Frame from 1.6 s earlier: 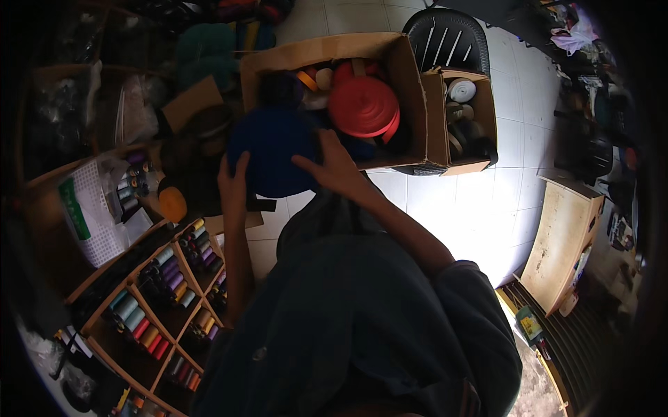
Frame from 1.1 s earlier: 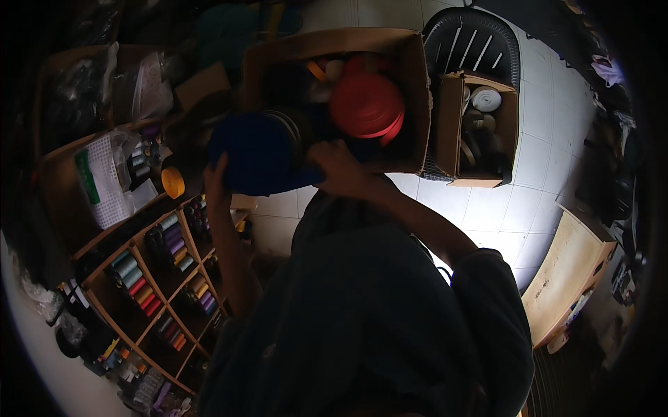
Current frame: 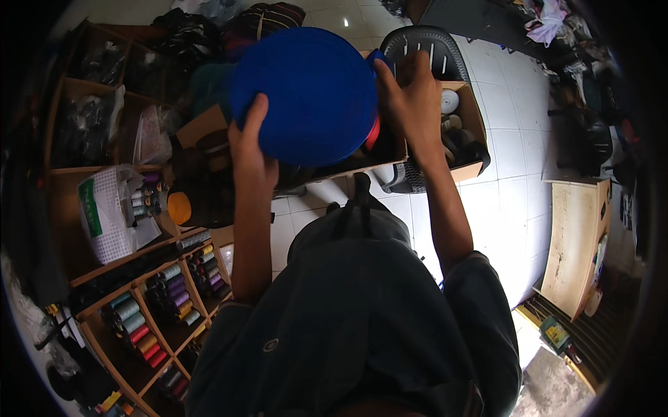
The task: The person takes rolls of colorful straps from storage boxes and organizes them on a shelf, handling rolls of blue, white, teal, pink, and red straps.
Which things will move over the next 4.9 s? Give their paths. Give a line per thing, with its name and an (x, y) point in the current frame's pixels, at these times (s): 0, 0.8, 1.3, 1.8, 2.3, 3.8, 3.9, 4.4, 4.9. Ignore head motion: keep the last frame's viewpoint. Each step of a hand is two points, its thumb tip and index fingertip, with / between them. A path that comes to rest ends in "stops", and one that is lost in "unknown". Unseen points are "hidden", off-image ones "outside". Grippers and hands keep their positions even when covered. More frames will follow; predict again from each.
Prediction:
large blue strap roll: (304, 97) (484, 278) (506, 322) (559, 297) (588, 254) (627, 134) hidden (616, 100) hidden
left hand: (261, 99)/(259, 91) (480, 304)/(492, 259) (507, 326)/(526, 307) (562, 303)/(575, 264) (588, 261)/(607, 248) unknown
right hand: (373, 67)/(393, 67) (533, 316)/(522, 262) (511, 326)/(525, 309) (562, 312)/(562, 301) (584, 263)/(594, 242) unknown

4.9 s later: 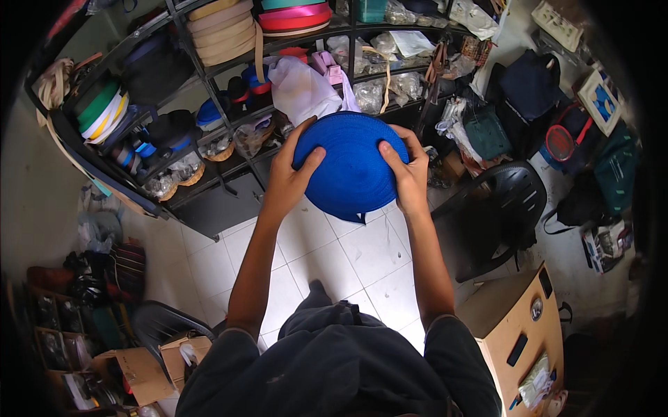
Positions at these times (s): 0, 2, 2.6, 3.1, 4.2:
large blue strap roll: (351, 164) outside outside outside outside
left hand: (323, 148)/(314, 121) outside outside outside outside
right hand: (380, 143)/(386, 129) outside (353, 3)/(341, 4) (351, 0)/(342, 4) outside

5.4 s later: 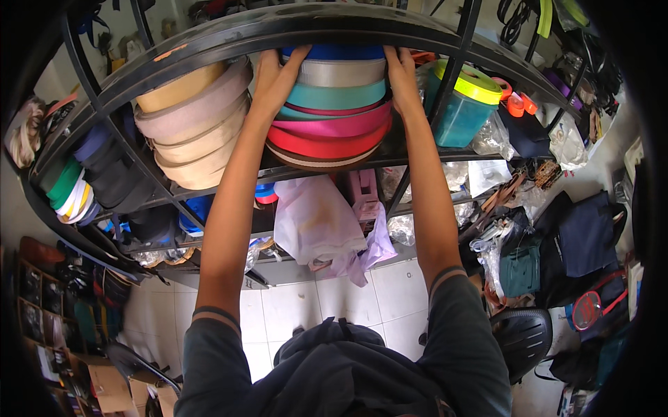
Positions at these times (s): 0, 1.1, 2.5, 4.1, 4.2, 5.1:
large blue strap roll: (336, 52) (283, 83) hidden hidden hidden hidden
left hand: (306, 45)/(290, 34) (188, 392)/(209, 391) unknown
right hand: (386, 42)/(384, 35) (257, 294)/(245, 292) outside unknown

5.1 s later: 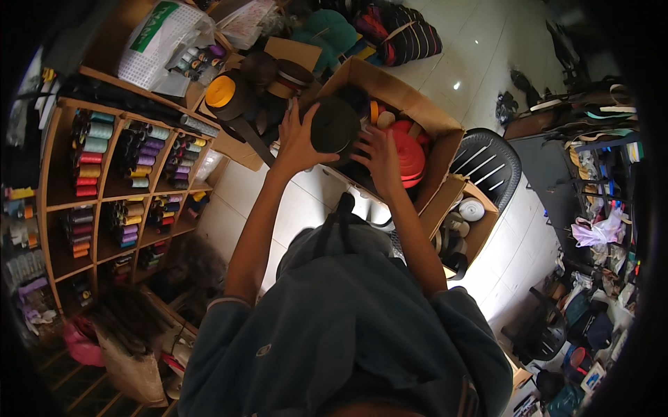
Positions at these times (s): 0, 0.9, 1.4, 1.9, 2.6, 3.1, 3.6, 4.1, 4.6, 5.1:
red strap roll: (405, 157) (405, 157) (405, 157) (397, 159) (391, 157) (392, 152) (387, 147) (404, 157) stops
left hand: (334, 154)/(315, 103) (324, 146)/(326, 95) (324, 136)/(320, 92) (310, 116)/(298, 94) (375, 153)/(366, 158) (378, 149)/(368, 147) (372, 155)/(370, 158) (432, 209)/(437, 196) (489, 309)/(486, 306) (511, 319)/(510, 316)
right hand: (388, 132)/(366, 129) (383, 152)/(381, 153) (357, 141)/(360, 140) (400, 175)/(393, 193) (406, 177)/(413, 179) (407, 171)/(412, 172) (390, 172)/(404, 168) (431, 210)/(430, 197) (472, 343)/(476, 335) (497, 358)/(499, 353)

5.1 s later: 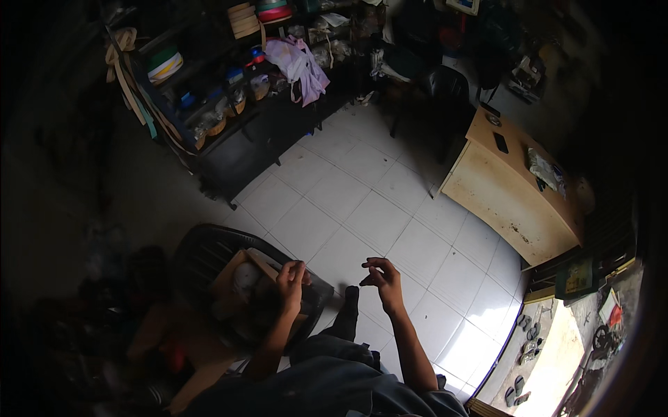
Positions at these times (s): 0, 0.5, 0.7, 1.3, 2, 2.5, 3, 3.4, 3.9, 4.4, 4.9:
large blue strap roll: outside outside outside outside outside outside outside outside outside outside (289, 4)
left hand: (303, 263)/(302, 263) (326, 152)/(330, 161) (325, 139)/(330, 148) (305, 100)/(310, 104) (272, 8)/(263, 8) outside/(251, 0) outside outside (261, 1)/outside (266, 1)/outside (268, 1)/outside
right hand: (373, 266)/(369, 260) (390, 160)/(386, 161) (389, 137)/(384, 140) (359, 77)/(355, 80) (310, 18)/(306, 20) outside outside outside outside outside (297, 7)/(290, 5)

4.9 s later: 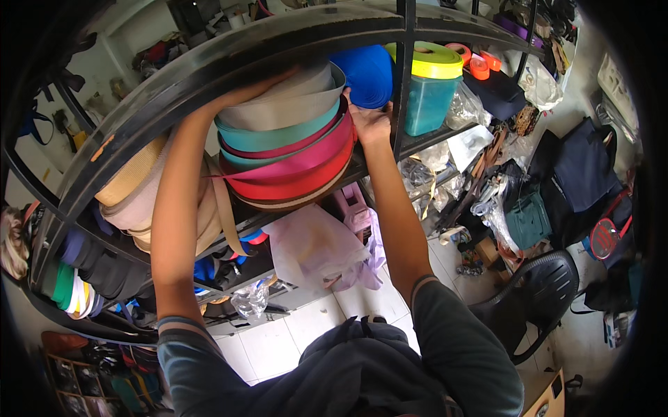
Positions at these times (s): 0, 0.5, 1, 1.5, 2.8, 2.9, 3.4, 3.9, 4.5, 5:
large blue strap roll: (364, 75) (362, 75) (357, 92) (361, 118) (485, 96) (507, 93) (514, 110) (475, 143) (509, 164) (536, 102)
left hand: (279, 76)/(277, 53) (244, 85)/(243, 71) (301, 126)/(266, 92) (382, 144)/(327, 118) (438, 118)/(394, 67) (458, 105)/(420, 58) (475, 118)/(442, 77) (435, 168)/(396, 123) (477, 193)/(440, 149) (552, 148)/(520, 66)
right hand: (388, 92)/(368, 76) (388, 90)/(369, 72) (387, 74)/(359, 60) (374, 82)/(348, 71) (431, 204)/(407, 176) (446, 211)/(432, 182) (519, 166)/(520, 151) (495, 145)/(514, 126) (528, 166)/(511, 151) (557, 103)/(540, 94)

